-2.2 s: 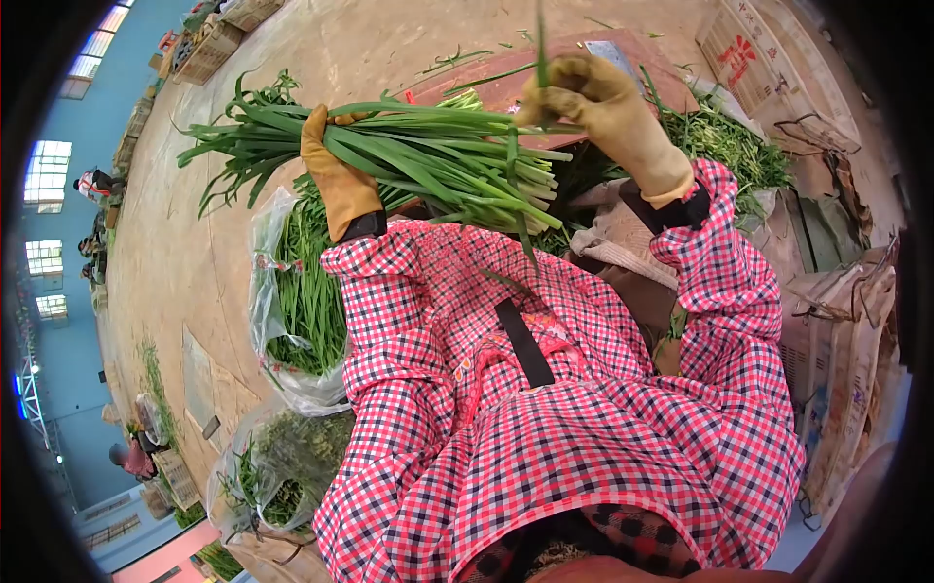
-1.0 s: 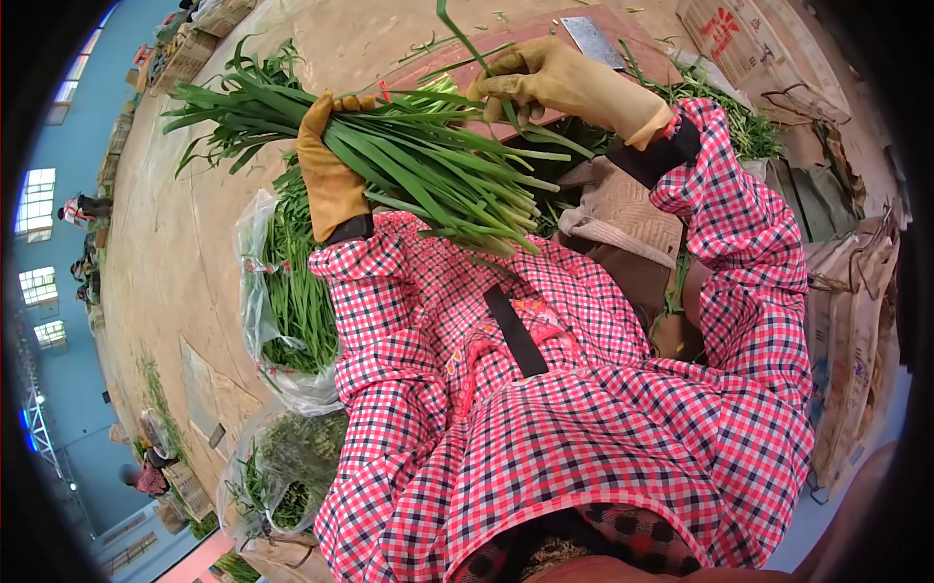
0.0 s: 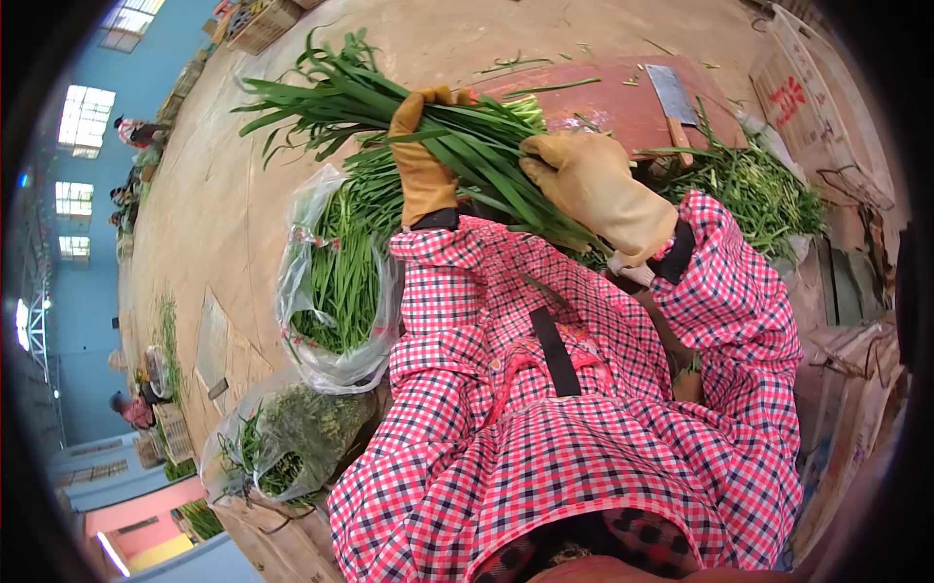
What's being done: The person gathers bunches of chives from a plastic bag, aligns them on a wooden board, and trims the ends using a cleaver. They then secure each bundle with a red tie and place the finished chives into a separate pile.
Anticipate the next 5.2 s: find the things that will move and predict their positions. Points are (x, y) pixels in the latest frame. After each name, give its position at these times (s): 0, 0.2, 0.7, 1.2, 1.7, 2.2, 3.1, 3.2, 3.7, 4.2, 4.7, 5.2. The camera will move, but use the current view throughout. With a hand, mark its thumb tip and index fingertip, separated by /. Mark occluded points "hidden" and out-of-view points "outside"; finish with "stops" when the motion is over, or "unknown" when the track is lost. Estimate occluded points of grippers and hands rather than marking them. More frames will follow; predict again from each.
loose bunch of green chives: (430, 138) (427, 133) (469, 148) (469, 137) (480, 145) (479, 144) (477, 140) (476, 139) (466, 119) (477, 103) (466, 122) (474, 120)
left hand: (412, 99)/(428, 96) (420, 99)/(438, 100) (433, 102)/(452, 101) (455, 98)/(478, 85) (447, 100)/(469, 107) (376, 122)/(383, 125) (410, 118)/(429, 108) (410, 119)/(423, 108) (414, 126)/(412, 113) (446, 130)/(428, 116) (428, 138)/(419, 132) (439, 132)/(428, 127)
right hand: (527, 163)/(530, 148) (519, 158)/(532, 161) (539, 152)/(546, 147) (535, 150)/(530, 128) (553, 127)/(540, 111) (644, 155)/(616, 124) (619, 163)/(616, 146) (643, 157)/(641, 142) (616, 159)/(628, 129) (584, 109)/(579, 92) (633, 129)/(620, 115) (662, 156)/(651, 150)

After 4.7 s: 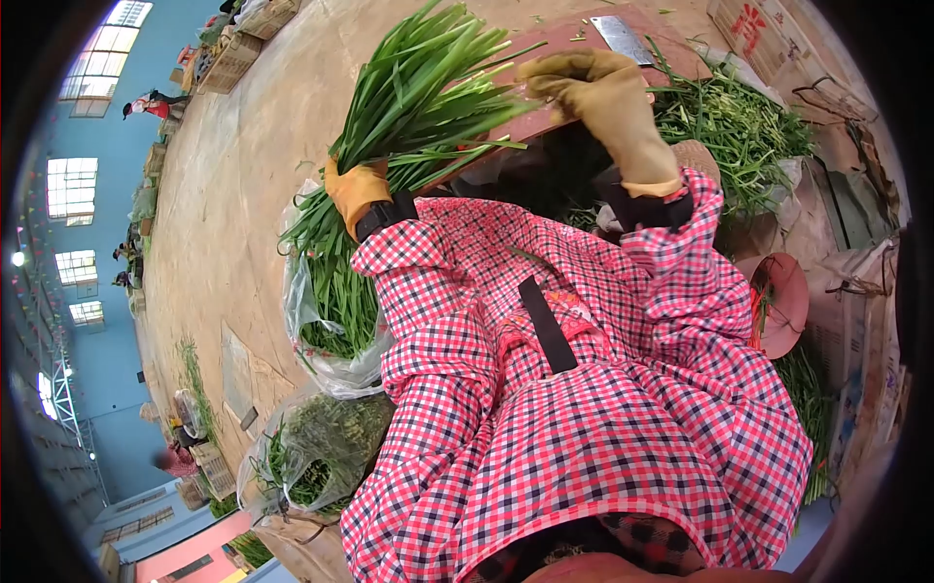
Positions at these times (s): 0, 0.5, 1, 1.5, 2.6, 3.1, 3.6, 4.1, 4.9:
loose bunch of green chives: (391, 117) (394, 113) (409, 120) (406, 150) (396, 193) (406, 254) (397, 273) (395, 279) (427, 231)
left hand: (355, 143)/(347, 139) (359, 137)/(349, 134) (382, 155)/(359, 148) (387, 190)/(379, 180) (360, 224)/(356, 210) (335, 252)/(331, 235) (317, 306)/(316, 286) (309, 330)/(303, 302) (325, 259)/(321, 228)
right hand: (548, 81)/(531, 68) (600, 103)/(589, 99) (536, 112)/(525, 97) (512, 131)/(495, 127) (508, 238)/(496, 229) (534, 175)/(509, 140) (515, 204)/(492, 184) (552, 197)/(532, 188) (673, 175)/(657, 163)

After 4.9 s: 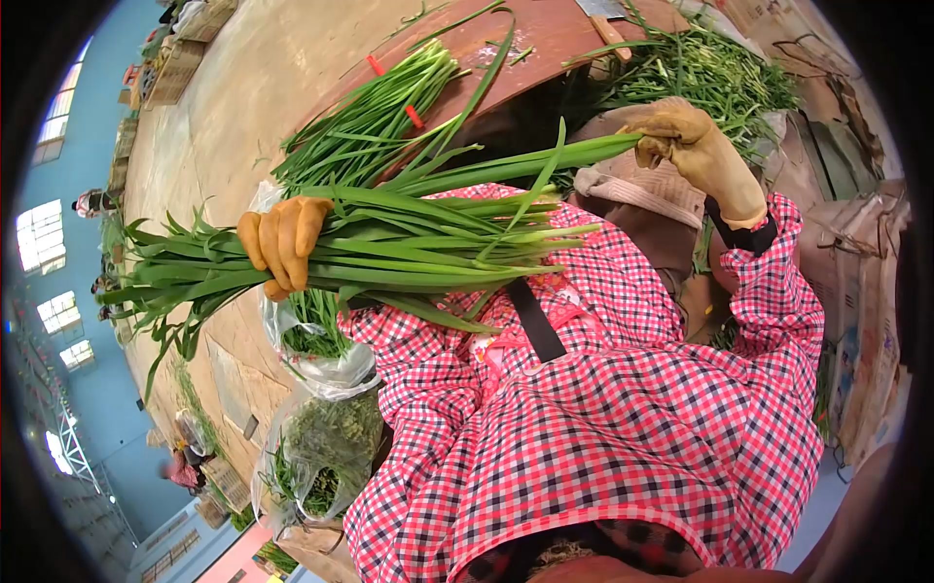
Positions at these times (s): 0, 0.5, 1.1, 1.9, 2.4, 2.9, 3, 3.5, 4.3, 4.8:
loose bunch of green chives: (365, 245) (358, 266) (355, 279) (336, 286) (335, 278) (336, 264) (333, 257) (333, 239) (340, 220) (314, 248)
long single chive leaf: (487, 79) (487, 79) (487, 79) (487, 79) (497, 132) hidden hidden hidden hidden hidden
left hand: (264, 294)/(257, 262) (246, 320)/(240, 294) (243, 321)/(238, 296) (237, 340)/(228, 317) (233, 335)/(226, 313) (240, 304)/(237, 287) (242, 296)/(241, 278) (253, 247)/(254, 232) (243, 227)/(248, 221) (227, 268)/(230, 254)
right hand: (647, 139)/(626, 127) (659, 111)/(650, 90) (578, 146)/(558, 135) (595, 155)/(584, 141) (543, 77)/(529, 69) (561, 157)/(546, 148) (491, 194)/(475, 183) (407, 166)/(398, 155) (535, 148)/(534, 131) (438, 280)/(396, 246)

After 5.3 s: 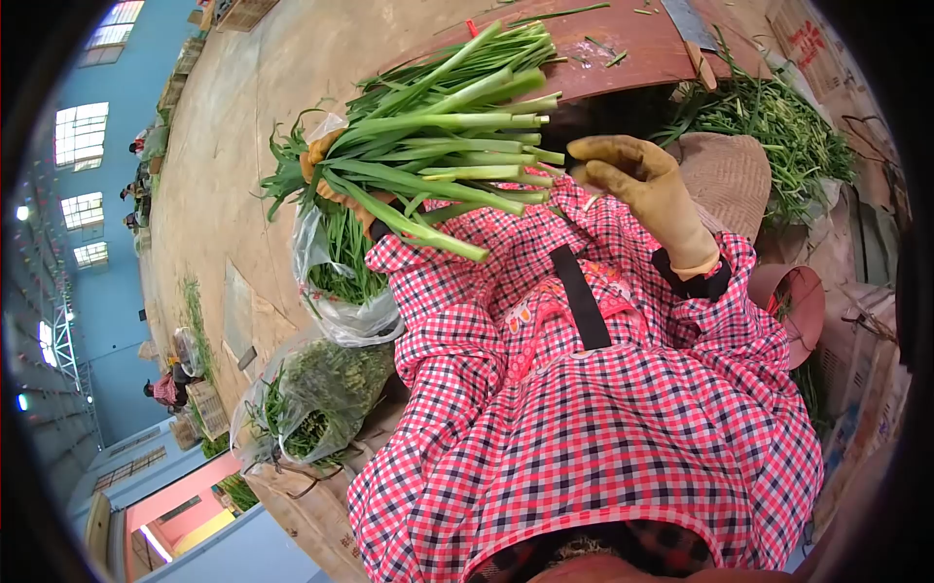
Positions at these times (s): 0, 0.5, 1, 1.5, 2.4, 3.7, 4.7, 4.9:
loose bunch of green chives: (401, 150) (406, 143) (397, 146) (401, 130) (429, 166) (419, 164) (415, 180) (421, 174)
left hand: (299, 167)/(307, 159) (302, 178)/(311, 168) (301, 180)/(311, 169) (309, 175)/(319, 162) (315, 179)/(325, 164) stops
right hand: (589, 171)/(574, 144) (601, 131)/(577, 139) (540, 152)/(521, 133) (541, 150)/(543, 150) (683, 177)/(683, 187) (777, 105)/(778, 91) (600, 97)/(585, 99) (702, 85)/(690, 82)

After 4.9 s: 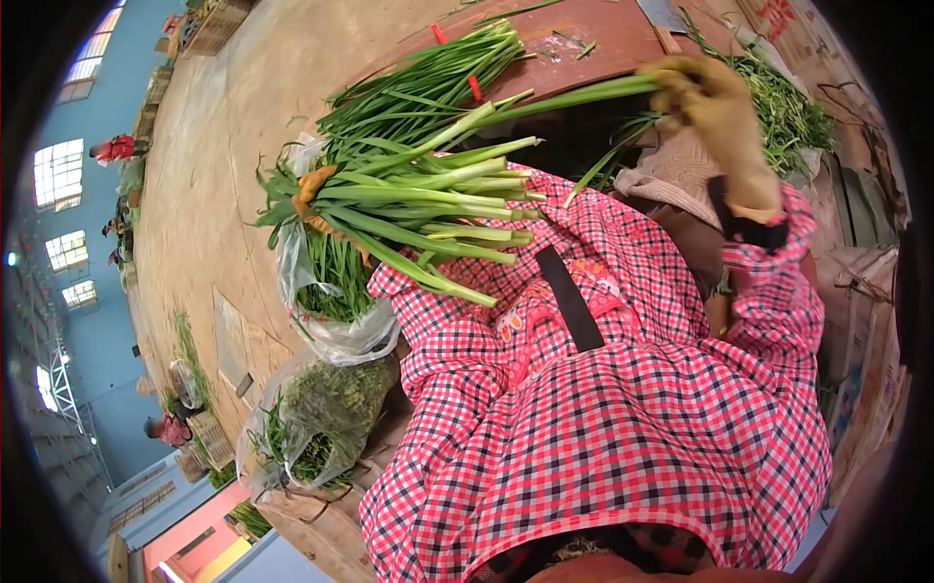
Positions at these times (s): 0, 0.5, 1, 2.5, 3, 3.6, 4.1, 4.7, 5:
loose bunch of green chives: (391, 197) (383, 203) (380, 214) (410, 204) (423, 176) (411, 163) (405, 152) (401, 165) (400, 161)
left hand: (286, 219)/(290, 199) (285, 212)/(291, 197) (287, 215)/(297, 214) (332, 190)/(350, 177) (369, 174)/(354, 166) (357, 181)/(349, 171) (348, 189)/(341, 183) (326, 194)/(343, 174) (326, 193)/(337, 171)
right hand: (662, 70)/(650, 69) (551, 131)/(534, 127) (529, 195)/(494, 173) (485, 220)/(450, 208) (526, 134)/(522, 123) (498, 177)/(495, 150) (558, 132)/(553, 129) (486, 192)/(482, 150) (517, 173)/(512, 145)

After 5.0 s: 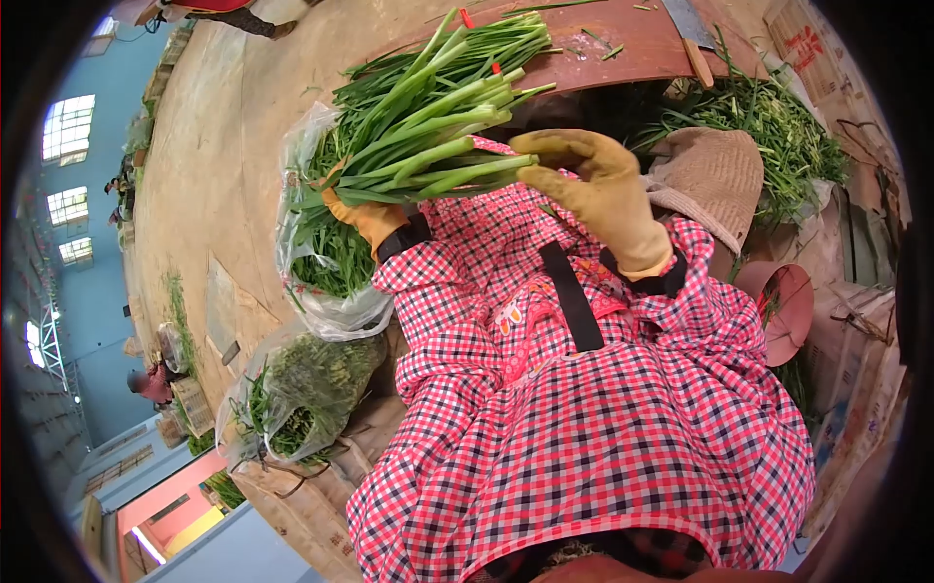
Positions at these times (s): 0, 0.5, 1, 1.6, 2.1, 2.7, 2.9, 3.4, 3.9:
loose bunch of green chives: (401, 149) (408, 133) (413, 185) (394, 238) (377, 259) (373, 210) (367, 206) (426, 114) outside
left hand: (323, 179)/(336, 156) (339, 170)/(345, 152) (313, 184)/(319, 174) (288, 225)/(295, 208) (297, 268)/(300, 250) (289, 202)/(293, 183) (285, 202)/(288, 180) (218, 170)/(217, 122) (412, 56)/outside
right hand: (535, 167)/(530, 137) (501, 141)/(486, 103) (603, 261)/(620, 247) (576, 101)/(557, 75) (490, 311)/(468, 234) (466, 267)/(447, 225) (463, 271)/(439, 234) (672, 128)/(636, 54) unknown

